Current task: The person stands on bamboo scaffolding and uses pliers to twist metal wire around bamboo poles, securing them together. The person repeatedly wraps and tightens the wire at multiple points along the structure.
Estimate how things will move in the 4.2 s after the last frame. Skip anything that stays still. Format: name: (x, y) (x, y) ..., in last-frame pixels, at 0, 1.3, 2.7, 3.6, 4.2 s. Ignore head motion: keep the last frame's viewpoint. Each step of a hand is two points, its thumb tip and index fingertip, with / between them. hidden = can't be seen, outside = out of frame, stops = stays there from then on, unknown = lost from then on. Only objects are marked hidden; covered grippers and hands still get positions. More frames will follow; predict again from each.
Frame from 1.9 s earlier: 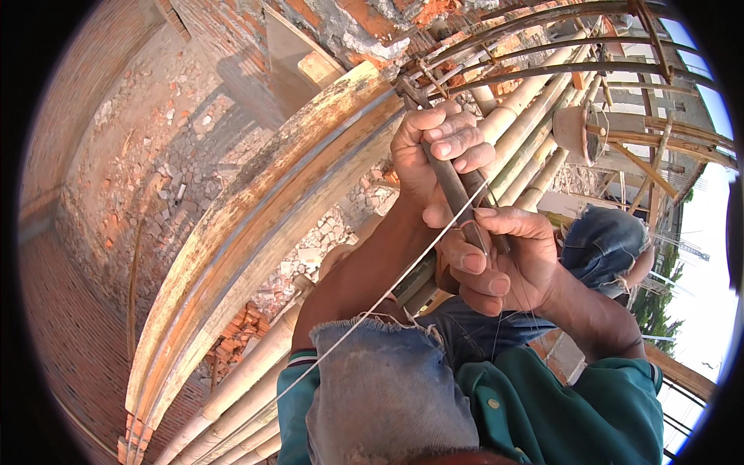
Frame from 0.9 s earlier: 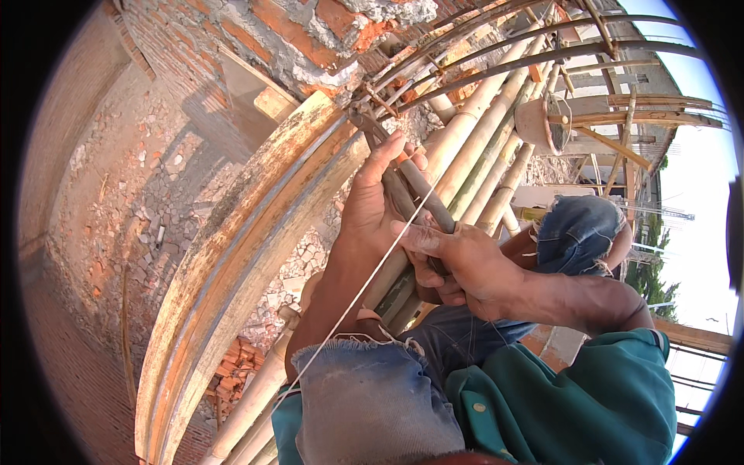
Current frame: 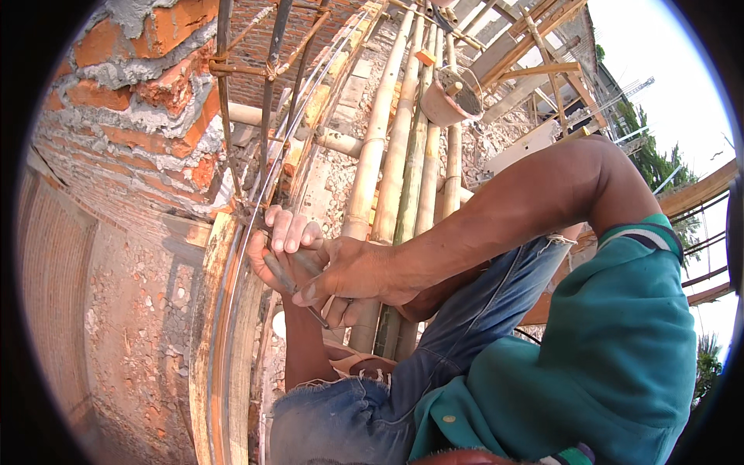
metal pliers with orange-banded handles: (286, 267) (290, 247) (289, 238) (363, 212) (392, 141)
left hand: (256, 223)/(271, 220) (250, 217)/(287, 215) (262, 228)/(293, 205) (324, 204)/(327, 219) (306, 207)/(313, 225)
right hand: (299, 305)/(315, 292) (327, 289)/(341, 267) (314, 250)/(338, 279) (378, 222)/(360, 252) (394, 153)/(395, 141)

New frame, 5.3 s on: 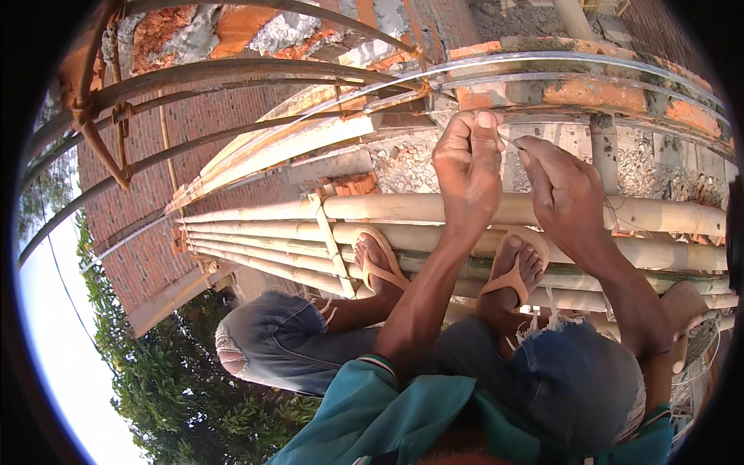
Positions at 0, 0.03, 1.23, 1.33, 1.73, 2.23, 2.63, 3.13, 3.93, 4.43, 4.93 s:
short piece of thin tie wire: (509, 141) (508, 141) (475, 141) (470, 136) (447, 100) (421, 63) (414, 63) (405, 64) (412, 62) (419, 66) (420, 61)
left hand: (484, 112)/(499, 123) (480, 113)/(497, 123) (433, 128)/(451, 127) (427, 128)/(443, 120) (407, 108)/(411, 98) (413, 94)/(418, 96) (415, 86)/(431, 110) (415, 85)/(423, 82) (425, 76)/(416, 68) stops
right hand: (528, 148)/(520, 147) (527, 149)/(519, 147) (511, 162)/(497, 142) (523, 157)/(500, 136) (530, 28)/(500, 13) (455, 32)/(428, 36) (463, 31)/(431, 36) (452, 35)/(442, 41) (437, 52)/(425, 54) (455, 104)/(427, 41) (448, 58)/(451, 49)

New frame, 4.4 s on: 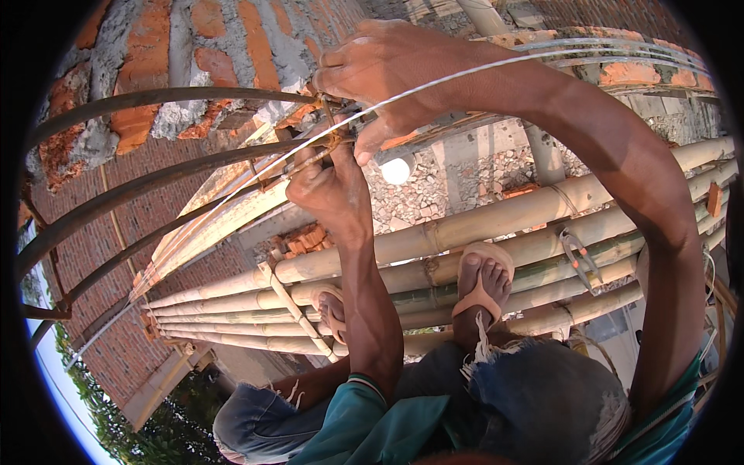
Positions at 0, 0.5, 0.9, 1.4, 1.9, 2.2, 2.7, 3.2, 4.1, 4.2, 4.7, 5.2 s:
metal pliers with orange-banded handles: (580, 259) (580, 259) (580, 259) (580, 259) (580, 259) (580, 259) (580, 259) (580, 259) (713, 236) hidden outside (376, 7)
short piece of thin tie wire: (330, 116) (330, 110) (334, 105) (336, 103) (350, 108) (339, 106) (333, 96) hidden hidden hidden hidden hidden
left hand: (338, 128)/(334, 118) (337, 124)/(331, 122) (336, 124)/(328, 111) (349, 112)/(340, 110) (349, 105)/(340, 118) (350, 103)/(340, 113) (348, 104)/(340, 118) (345, 103)/(339, 116) (372, 135)/(336, 118) (388, 157)/(354, 139) (419, 86)/(451, 65) (406, 97)/(414, 79)
right hand: (376, 148)/(334, 86) (358, 100)/(360, 89) (347, 88)/(345, 85) (342, 80)/(363, 79) (384, 97)/(401, 89) (363, 107)/(351, 93) (337, 78)/(332, 77) (466, 50)/(432, 23) (662, 220)/(681, 197) unknown

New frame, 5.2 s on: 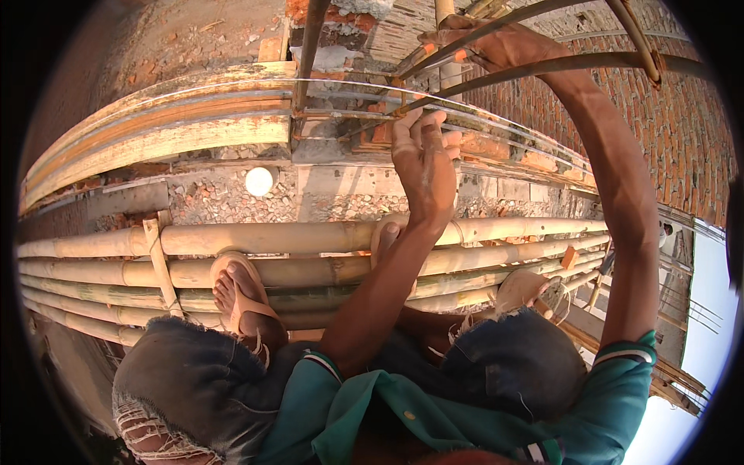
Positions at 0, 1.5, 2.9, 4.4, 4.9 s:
metal pliers with orange-banded handles: (445, 51) (405, 45) (428, 58) (402, 53) (392, 47)
left hand: (428, 115)/(422, 106) (412, 109)/(421, 98) (388, 38)/(415, 39) (408, 35)/(407, 25) (383, 27)/(397, 21)
right hand: (467, 52)/(427, 36) (439, 39)/(420, 29) (476, 45)/(472, 34) (382, 240)/(388, 222) (375, 250)/(381, 236)

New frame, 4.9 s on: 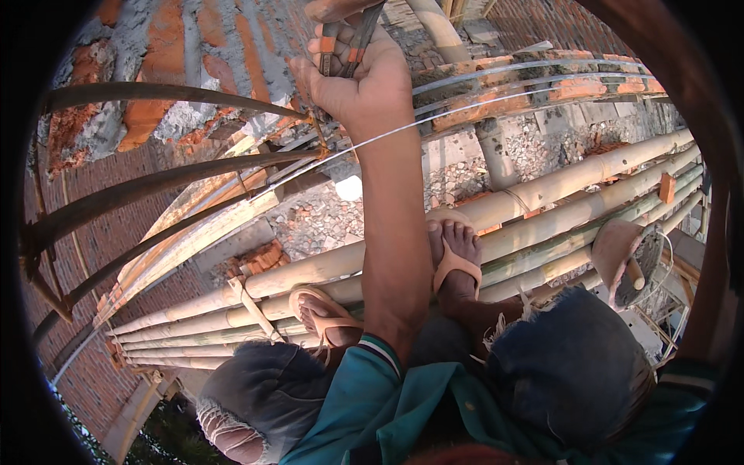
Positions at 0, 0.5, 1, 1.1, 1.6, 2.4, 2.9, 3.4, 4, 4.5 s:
metal pliers with orange-banded handles: (342, 49) (354, 45) (386, 37) (379, 38) (381, 29) (386, 23) (386, 40) (371, 37) (372, 39) (362, 39)
left hand: (295, 54)/(301, 39) (305, 50)/(323, 31) (326, 49)/(352, 42) (313, 52)/(344, 43) (325, 50)/(359, 15) (347, 43)/(363, 20) (347, 49)/(368, 38) (313, 45)/(347, 26) (328, 48)/(346, 34) (298, 59)/(336, 25)
right hand: (441, 242)/(444, 226) (439, 141)/(434, 122) (427, 9)/outside (437, 7)/outside outside outside (422, 13)/(402, 2) (418, 6)/outside (419, 5)/outside outside

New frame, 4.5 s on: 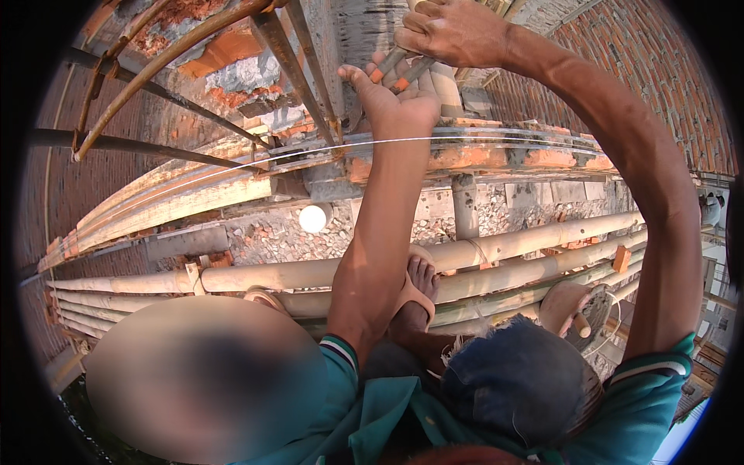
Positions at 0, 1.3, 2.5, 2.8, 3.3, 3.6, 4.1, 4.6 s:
metal pliers with orange-banded handles: (389, 77) (390, 81) (385, 78) (431, 50) (650, 81) (547, 203) (393, 312) (392, 317)
left hand: (331, 75)/(372, 58) (352, 79)/(383, 77) (358, 82)/(388, 82) (419, 125)/(441, 122) outside/(255, 464) outside (177, 128)/(156, 126) (149, 153)/(151, 152)
right hand: (420, 49)/(404, 35) (435, 59)/(428, 50) (411, 42)/(406, 33) (461, 28)/(475, 18) (633, 97)/(589, 70) (499, 255)/(499, 228) (404, 329)/(398, 304) (402, 328)/(398, 305)

